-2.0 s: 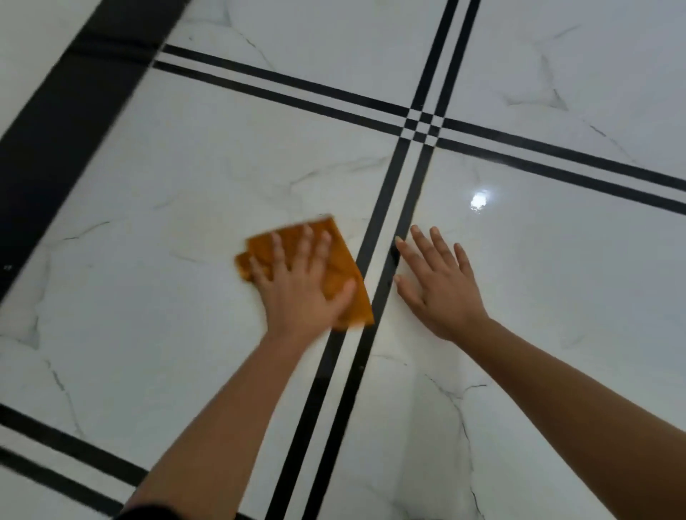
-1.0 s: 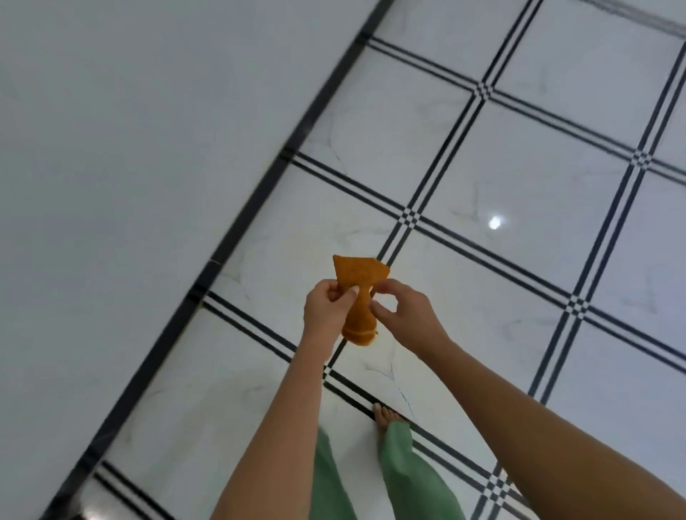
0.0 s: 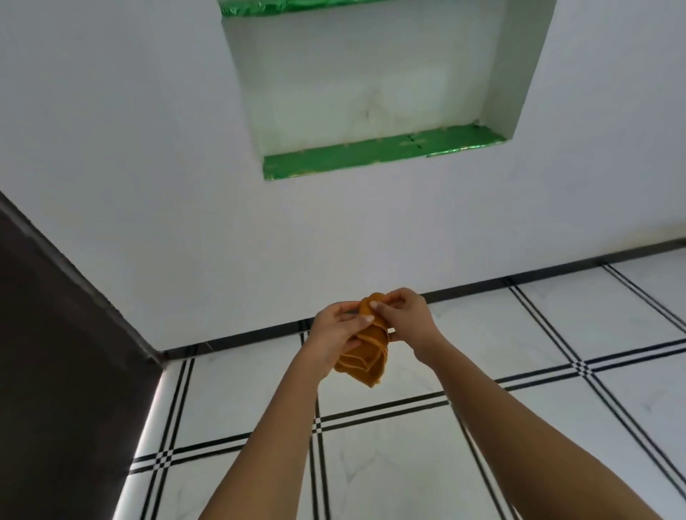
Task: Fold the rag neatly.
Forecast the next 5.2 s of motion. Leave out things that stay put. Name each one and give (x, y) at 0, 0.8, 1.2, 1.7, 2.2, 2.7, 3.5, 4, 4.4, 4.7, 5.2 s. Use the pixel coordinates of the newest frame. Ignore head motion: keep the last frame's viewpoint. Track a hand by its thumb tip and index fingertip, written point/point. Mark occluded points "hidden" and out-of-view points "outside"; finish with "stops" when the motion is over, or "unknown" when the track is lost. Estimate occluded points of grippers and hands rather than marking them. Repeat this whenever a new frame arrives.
orange rag: (366, 343) (608, 339) (634, 345) (599, 344) (625, 377) (620, 376) (685, 387) (614, 354) (647, 360) (665, 378) (667, 356)
left hand: (374, 316)/(362, 304) (579, 286)/(570, 283) (635, 287)/(599, 276) (555, 327)/(541, 322) (587, 311)/(593, 308) (614, 324)/(604, 316) (651, 287)/(629, 290) (637, 259)/(619, 257) (581, 279)/(599, 277) (633, 305)/(628, 287) (614, 294)/(618, 279)
right hand: (372, 300)/(379, 297) (601, 292)/(585, 293) (623, 280)/(606, 282) (638, 269)/(623, 268) (631, 272)/(615, 270) (627, 268)/(635, 269) (669, 308)/(660, 295) (619, 305)/(613, 313) (667, 280)/(648, 276) (683, 298)/(655, 277) (667, 270)/(663, 270)

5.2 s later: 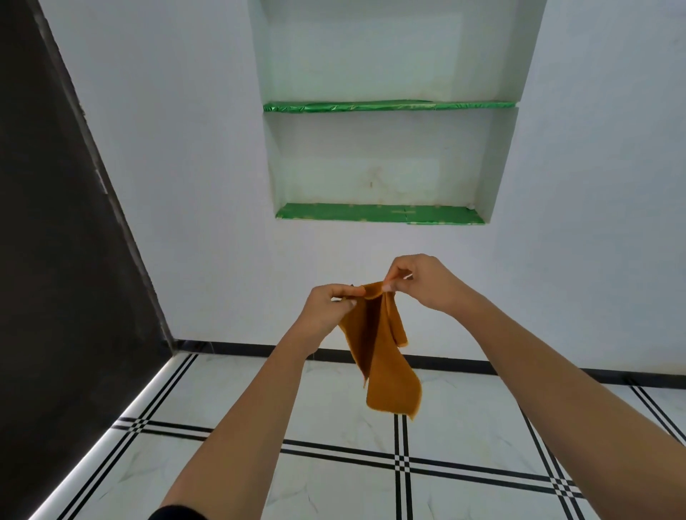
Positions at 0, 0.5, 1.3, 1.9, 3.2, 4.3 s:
orange rag: (381, 347) (368, 361) (371, 350) (387, 384) (367, 331) (392, 312)
left hand: (356, 296)/(365, 289) (368, 302)/(371, 307) (349, 292)/(351, 284) (363, 304)/(371, 297) (348, 276)/(340, 267) (339, 243)/(336, 249)
right hand: (381, 284)/(383, 285) (382, 309)/(384, 303) (382, 296)/(384, 288) (380, 303)/(376, 288) (402, 302)/(412, 301) (398, 254)/(388, 259)

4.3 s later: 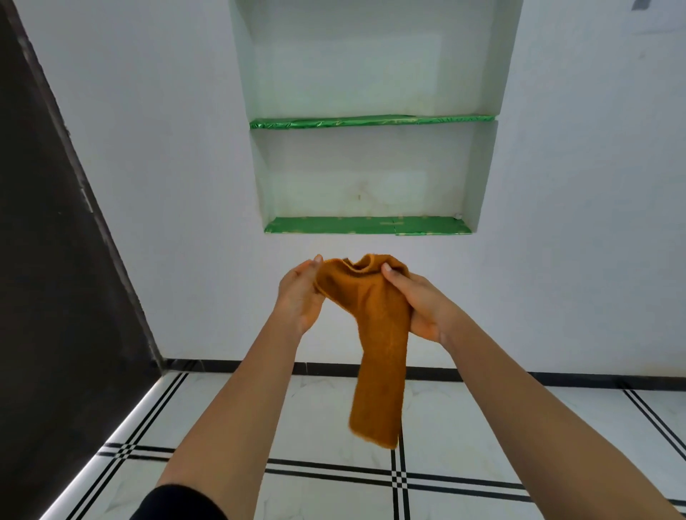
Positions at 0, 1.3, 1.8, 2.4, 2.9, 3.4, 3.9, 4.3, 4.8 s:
orange rag: (377, 327) (355, 325) (351, 318) (356, 295) (359, 302) (355, 304) (350, 341) (347, 330) (443, 387)
left hand: (323, 259)/(320, 264) (328, 300)/(321, 277) (322, 291)/(316, 287) (324, 238)/(333, 246) (333, 282)/(317, 262) (327, 296)/(323, 294) (362, 303)/(354, 304) (309, 285)/(306, 286) (386, 335)/(397, 342)
right hand: (380, 269)/(372, 274) (380, 291)/(382, 272) (390, 290)/(386, 270) (376, 281)/(368, 286) (375, 272)/(378, 262) (379, 290)/(390, 262) (346, 333)/(347, 306) (346, 312)/(349, 311) (447, 367)/(453, 370)

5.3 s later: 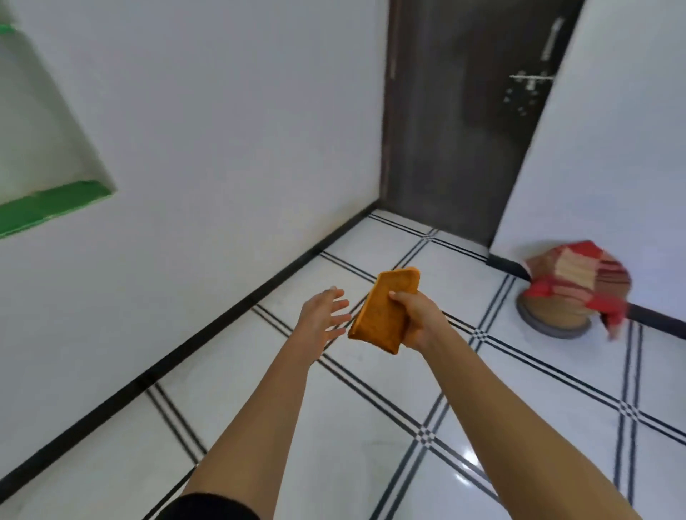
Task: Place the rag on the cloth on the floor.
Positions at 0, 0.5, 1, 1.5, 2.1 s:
orange rag: (384, 311) (551, 265) (604, 218) (618, 228) (589, 277)
left hand: (337, 288)/(345, 294) (517, 236)/(520, 245) (584, 190)/(585, 197) (609, 207)/(609, 214) (576, 264)/(575, 271)
right hand: (386, 296)/(391, 293) (557, 249)/(563, 254) (608, 205)/(614, 212) (617, 220)/(621, 228) (587, 277)/(586, 282)

